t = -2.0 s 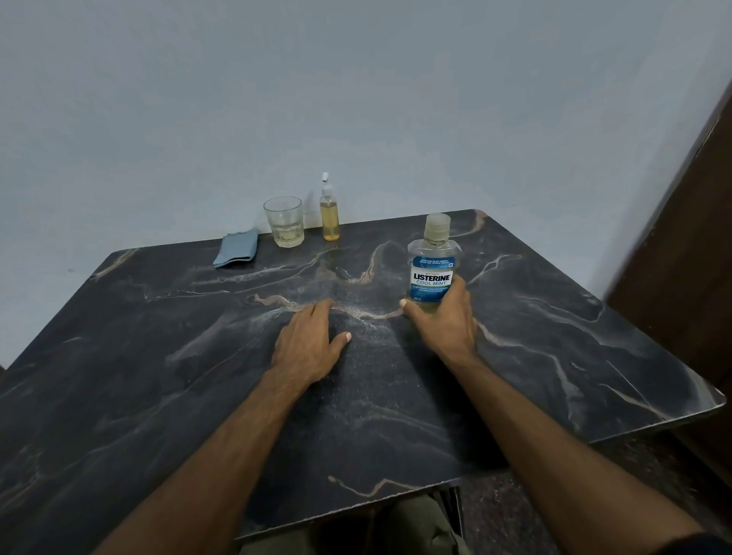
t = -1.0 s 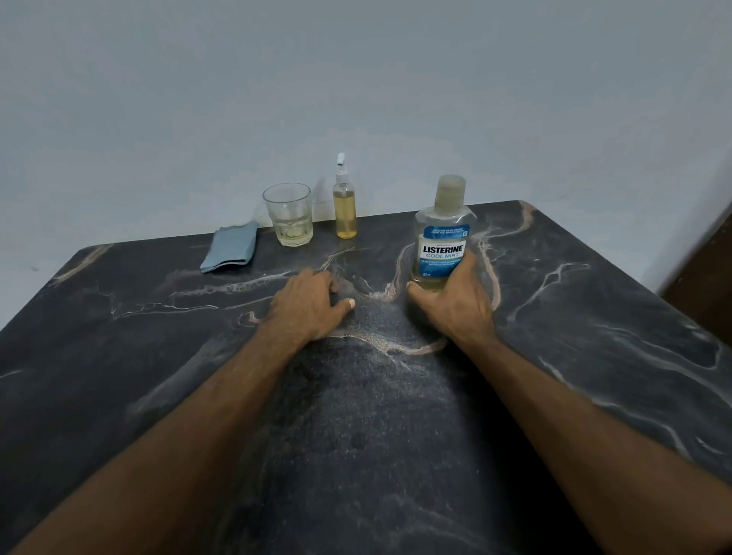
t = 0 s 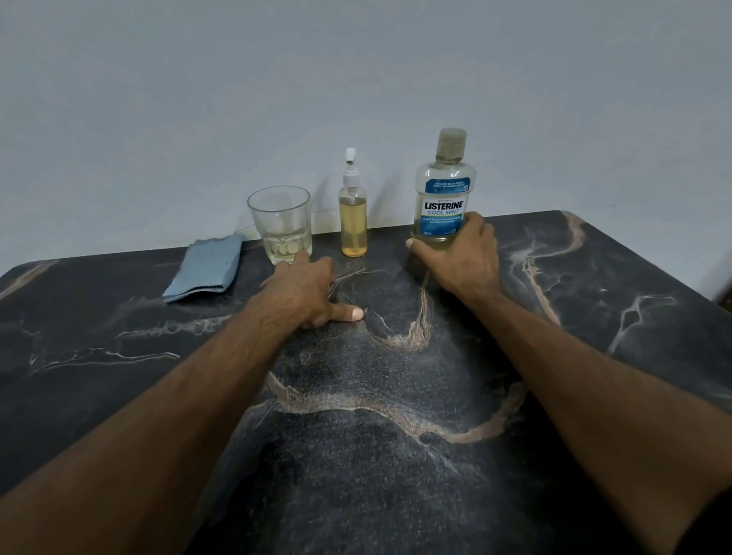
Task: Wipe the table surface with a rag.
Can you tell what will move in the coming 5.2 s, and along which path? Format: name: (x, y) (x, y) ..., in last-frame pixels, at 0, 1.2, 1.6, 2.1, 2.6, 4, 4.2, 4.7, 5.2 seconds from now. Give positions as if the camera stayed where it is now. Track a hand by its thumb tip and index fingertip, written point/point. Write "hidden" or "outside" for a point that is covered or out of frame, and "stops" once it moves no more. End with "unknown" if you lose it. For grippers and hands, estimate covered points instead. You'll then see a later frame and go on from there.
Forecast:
folded blue rag: (206, 268) (206, 268) (206, 268) (206, 268) (206, 268) (206, 268) (206, 268) (194, 265) (302, 343)
left hand: (363, 316)/(327, 283) (364, 315)/(327, 278) (363, 315)/(328, 276) (362, 315)/(327, 276) (361, 315)/(327, 276) (226, 336)/(208, 320) (220, 355)/(199, 330) (214, 357)/(201, 324) (157, 501)/(147, 440)
right hand: (409, 241)/(464, 218) (399, 232)/(447, 215) (394, 234)/(444, 217) (399, 235)/(448, 218) (398, 236)/(448, 219) (268, 286)/(278, 258) (214, 296)/(218, 257) (220, 274)/(213, 260) (337, 338)/(336, 325)

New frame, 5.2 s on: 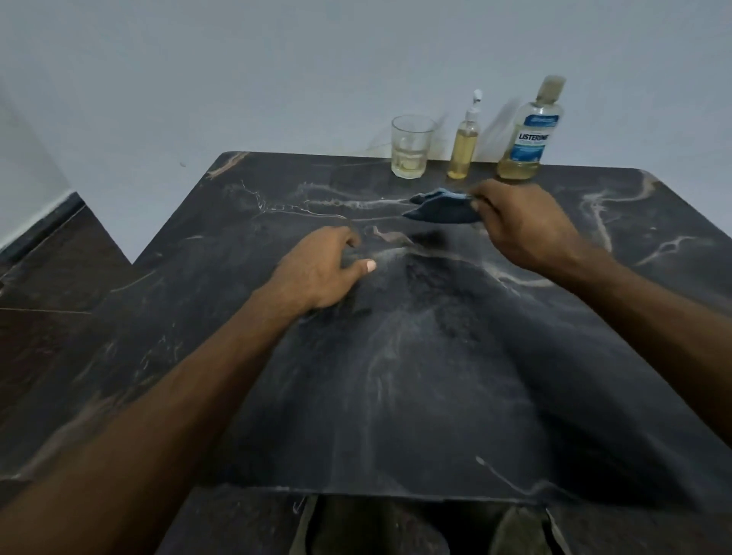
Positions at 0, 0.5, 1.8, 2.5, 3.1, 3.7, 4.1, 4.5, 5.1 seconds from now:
folded blue rag: (444, 207) (498, 300) (502, 300) (334, 347) (348, 269) (332, 327) (274, 289) (382, 252) (467, 249)
left hand: (373, 261)/(356, 243) (421, 362)/(406, 322) (421, 364)/(411, 321) (299, 267)/(306, 258) (256, 266)/(257, 255) (258, 246)/(259, 237) (236, 252)/(240, 239) (321, 296)/(309, 264) (364, 314)/(345, 258)
right hand: (476, 197)/(470, 196) (540, 338)/(523, 309) (506, 298)/(496, 265) (342, 366)/(310, 328) (345, 269)/(332, 242) (330, 342)/(305, 305) (258, 305)/(242, 274) (374, 257)/(369, 231) (460, 251)/(462, 230)

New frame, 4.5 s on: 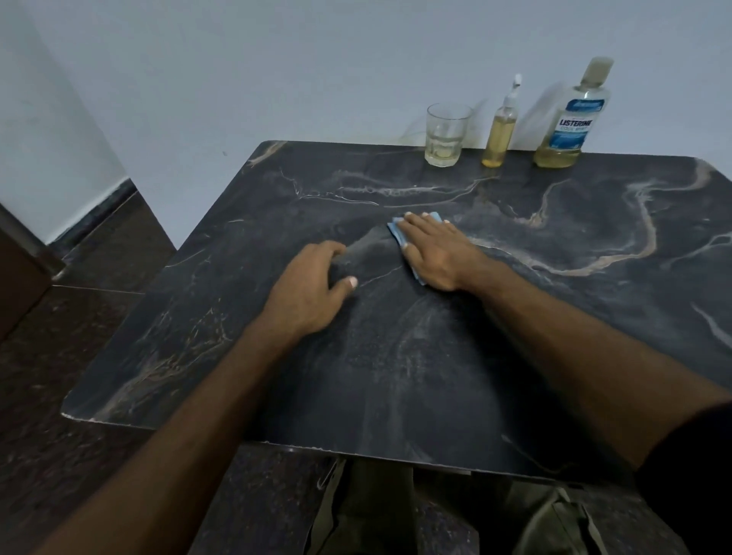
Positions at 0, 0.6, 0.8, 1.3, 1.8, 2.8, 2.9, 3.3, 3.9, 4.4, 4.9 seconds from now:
folded blue rag: (414, 238) (500, 237) (466, 224) (393, 280) (371, 225) (343, 213) (383, 203) (509, 262) (539, 211) (528, 272) (532, 203)
left hand: (354, 277)/(344, 247) (395, 296)/(378, 242) (395, 298)/(378, 243) (358, 245)/(354, 216) (319, 208)/(323, 197) (320, 211)/(323, 200) (335, 220)/(333, 207) (442, 255)/(437, 221) (455, 271)/(446, 235) stops
right hand: (406, 242)/(402, 217) (493, 238)/(496, 218) (450, 231)/(453, 208) (391, 301)/(371, 266) (361, 232)/(355, 211) (335, 222)/(330, 203) (373, 208)/(370, 189) (504, 265)/(497, 235) (521, 213)/(526, 193) (525, 278)/(513, 248) (522, 204)/(526, 190)

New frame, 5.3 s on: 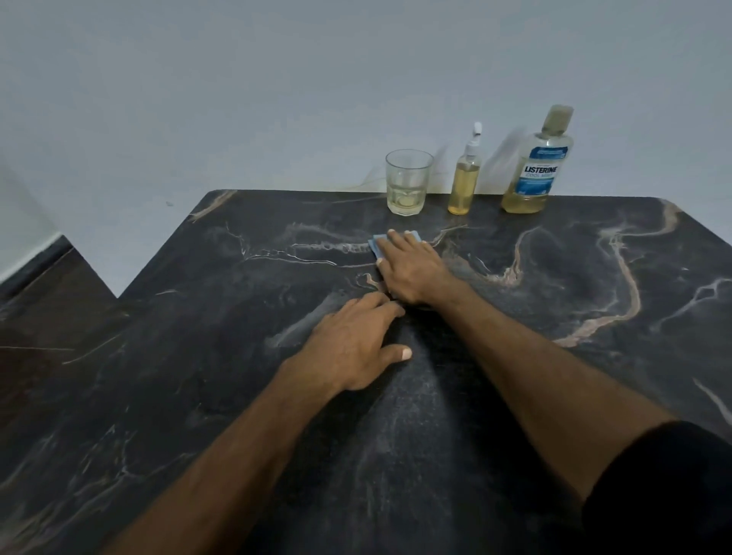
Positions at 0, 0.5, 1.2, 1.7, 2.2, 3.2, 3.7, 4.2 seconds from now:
folded blue rag: (392, 247) (313, 315) (465, 325) (432, 260) (393, 264) (341, 206) stops
left hand: (411, 344)/(404, 302) (284, 309)/(298, 312) (334, 349)/(327, 324) (340, 353)/(343, 315) (340, 340)/(333, 301) (328, 318)/(326, 270) stops
right hand: (380, 258)/(381, 235) (299, 334)/(285, 309) (460, 324)/(456, 292) (420, 266)/(423, 247) (374, 286)/(388, 259) (320, 223)/(334, 207) (333, 229)/(333, 217) (330, 230)/(336, 208)

